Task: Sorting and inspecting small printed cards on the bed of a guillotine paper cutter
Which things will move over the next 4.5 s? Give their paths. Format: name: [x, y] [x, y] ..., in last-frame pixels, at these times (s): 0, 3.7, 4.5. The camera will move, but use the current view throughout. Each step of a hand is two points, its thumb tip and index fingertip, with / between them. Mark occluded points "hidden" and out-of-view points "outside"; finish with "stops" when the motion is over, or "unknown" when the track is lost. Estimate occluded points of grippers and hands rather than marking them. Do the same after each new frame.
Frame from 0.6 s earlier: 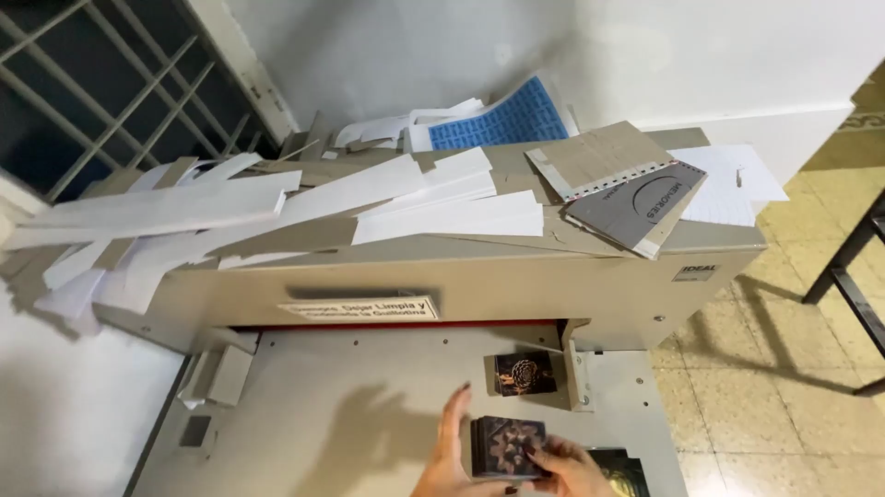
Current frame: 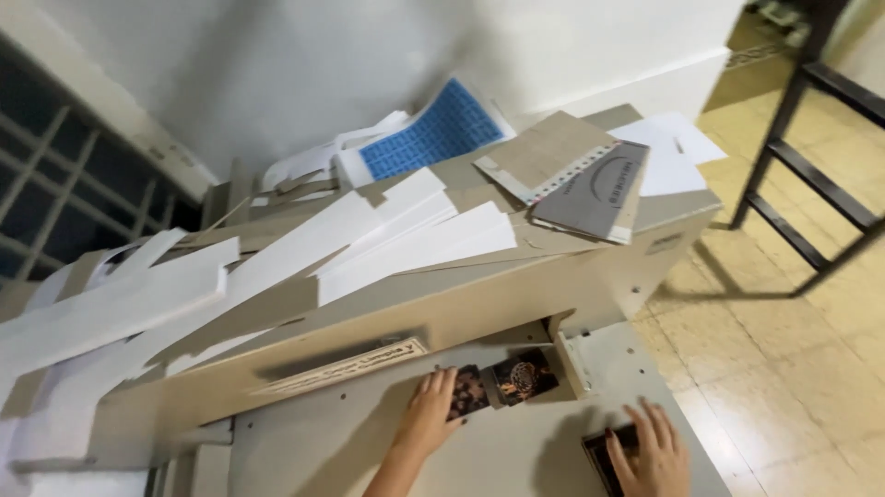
dark card deck with star pattern: [465, 392] [469, 426] [469, 426]
stack of white text cards with dark backs: [613, 456] outside outside
left hand: [464, 420]/[453, 368] [518, 490]/outside outside
right hand: [607, 436]/[623, 405] [580, 482]/[567, 467] outside

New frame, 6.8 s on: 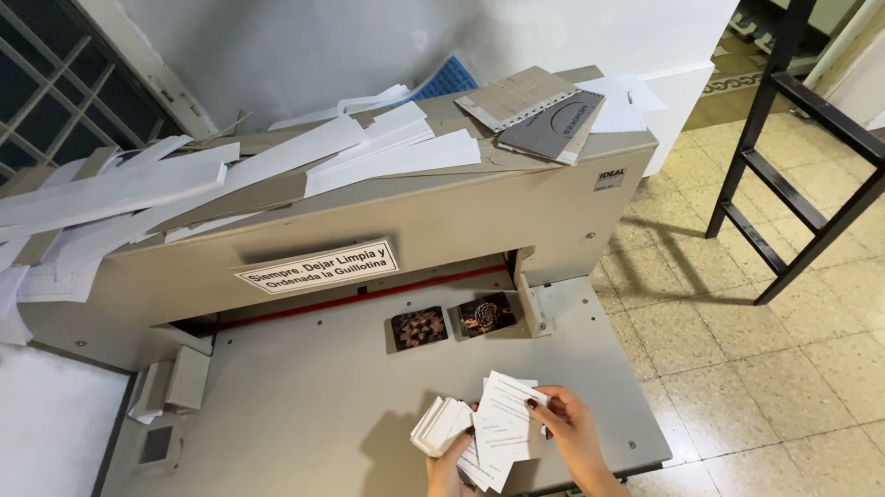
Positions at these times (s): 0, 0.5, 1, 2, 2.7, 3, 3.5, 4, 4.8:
stack of white text cards with dark backs: [459, 436] [458, 437] [452, 432] [465, 411] [472, 425] [467, 424] [452, 424] [454, 426] [644, 413]
left hand: [471, 431]/[467, 411] [470, 429]/[465, 409] [458, 422]/[447, 403] [435, 386]/[473, 383] [476, 394]/[477, 400] [487, 427]/[495, 417] [459, 438]/[466, 437] [460, 424]/[467, 421] [399, 459]/[360, 417]
right hand: [533, 402]/[531, 396] [528, 398]/[526, 389] [547, 396]/[545, 384] [522, 416]/[516, 413] [480, 412]/[483, 382] [472, 455]/[477, 389] [452, 468]/[462, 397] [453, 457]/[466, 393] [607, 410]/[668, 393]

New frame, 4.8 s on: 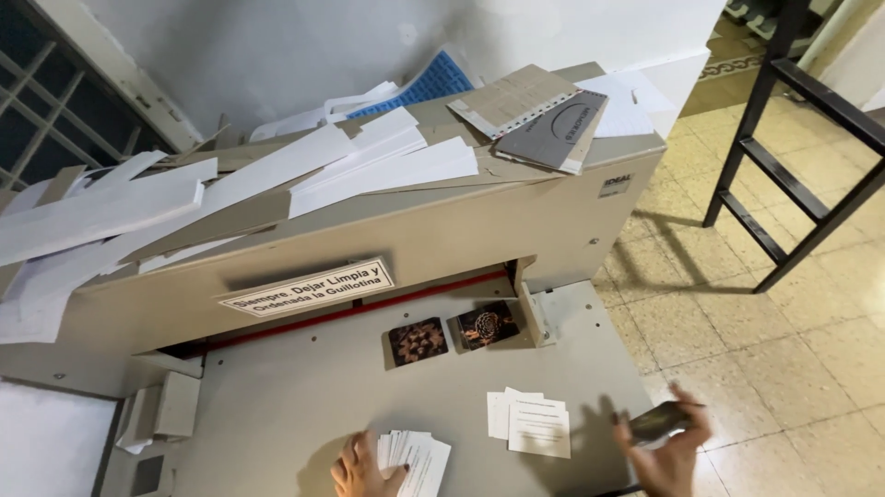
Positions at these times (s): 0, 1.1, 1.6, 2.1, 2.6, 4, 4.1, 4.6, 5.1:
stack of white text cards with dark backs: [658, 422] [512, 469] [506, 462] [454, 424] [494, 442] [497, 432] [503, 435] [504, 435] [496, 421]
left hand: [405, 469]/[365, 428] [516, 487]/[518, 458] [500, 453]/[495, 442] [452, 425]/[449, 415] [505, 460]/[505, 434] [513, 441]/[505, 419] [522, 444]/[515, 420] [531, 453]/[527, 433] [518, 430]/[512, 406]
right hand: [619, 419]/[682, 402] [549, 483]/[547, 467] [558, 478]/[557, 466] [586, 460]/[586, 451] [541, 471]/[538, 471] [555, 467]/[562, 470] [537, 476]/[531, 465] [564, 460]/[565, 442] [562, 463]/[566, 458]

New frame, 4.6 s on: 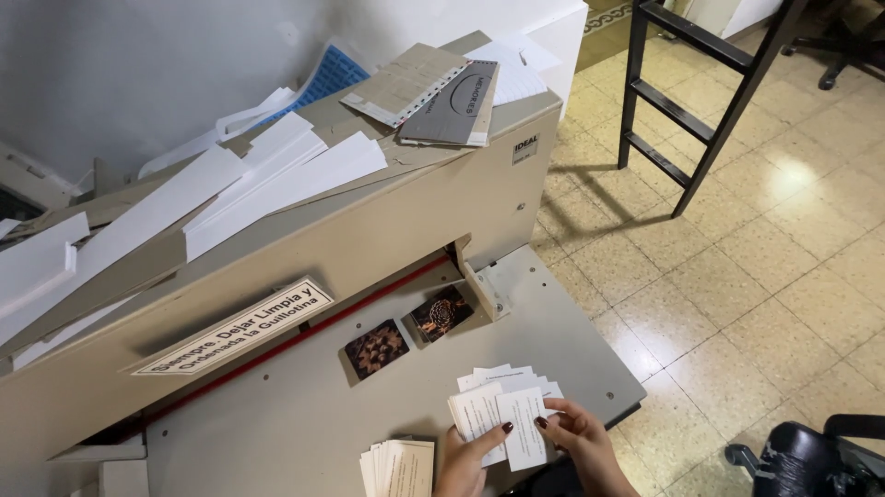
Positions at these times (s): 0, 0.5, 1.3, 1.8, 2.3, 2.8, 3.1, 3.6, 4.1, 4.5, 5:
stack of white text cards with dark backs: [480, 418] [469, 408] [476, 416] [460, 414] [467, 416] [474, 403] [464, 396] [476, 409] [466, 407] [460, 404] [467, 410]
left hand: [508, 427]/[501, 409] [490, 410]/[480, 388] [504, 429]/[493, 406] [487, 422]/[472, 406] [479, 412]/[462, 409] [487, 415]/[479, 403] [467, 403]/[452, 392] [476, 390]/[494, 402] [478, 397]/[473, 386] [469, 399]/[466, 387] [485, 410]/[473, 396]
right hand: [541, 423]/[538, 405] [540, 426]/[542, 419] [537, 419]/[547, 389] [581, 399]/[572, 389] [549, 404]/[562, 380] [545, 407]/[546, 408] [562, 416]/[574, 424] [551, 393]/[556, 353] [504, 410]/[489, 395] [531, 394]/[508, 383] [512, 404]/[500, 399]

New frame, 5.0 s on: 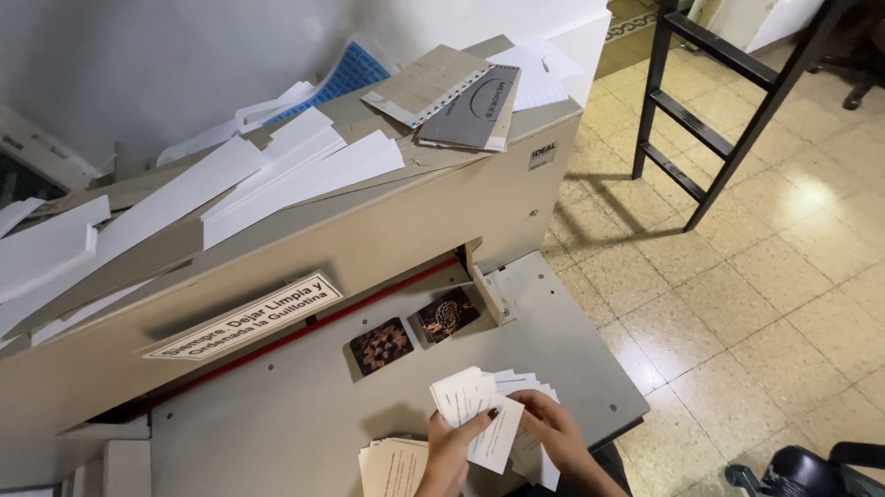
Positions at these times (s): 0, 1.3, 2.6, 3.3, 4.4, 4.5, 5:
stack of white text cards with dark backs: [473, 410] [489, 407] [464, 383] [498, 388] [449, 394] [450, 394] [461, 400]
left hand: [491, 411]/[479, 397] [511, 417]/[496, 399] [469, 382]/[455, 377] [512, 395]/[507, 384] [457, 383]/[453, 374] [460, 383]/[454, 375] [470, 387]/[464, 378]
right hand: [518, 408]/[507, 402] [527, 416]/[523, 402] [562, 410]/[565, 425] [533, 402]/[541, 416] [535, 406]/[506, 411] [526, 401]/[509, 404] [522, 395]/[512, 387]

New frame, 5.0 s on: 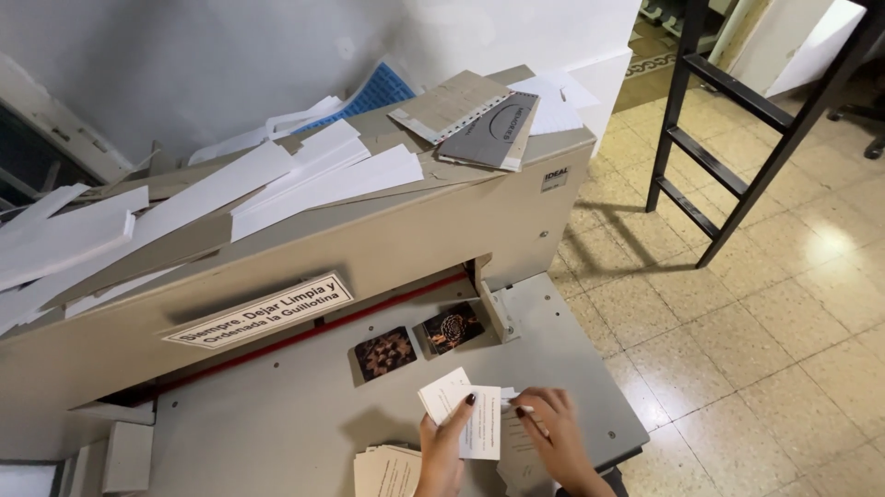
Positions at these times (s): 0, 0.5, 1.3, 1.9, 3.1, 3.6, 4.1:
left hand: [470, 399]/[465, 391] [466, 396]/[468, 387] [469, 398]/[462, 389] [453, 396]/[451, 412] [484, 407]/[471, 395] [475, 407]/[462, 396] [461, 400]/[454, 398]
right hand: [521, 413]/[512, 403] [540, 415]/[512, 415] [538, 408]/[520, 401] [537, 395]/[522, 383] [500, 406]/[495, 408] [518, 415]/[503, 403] [521, 416]/[514, 411]

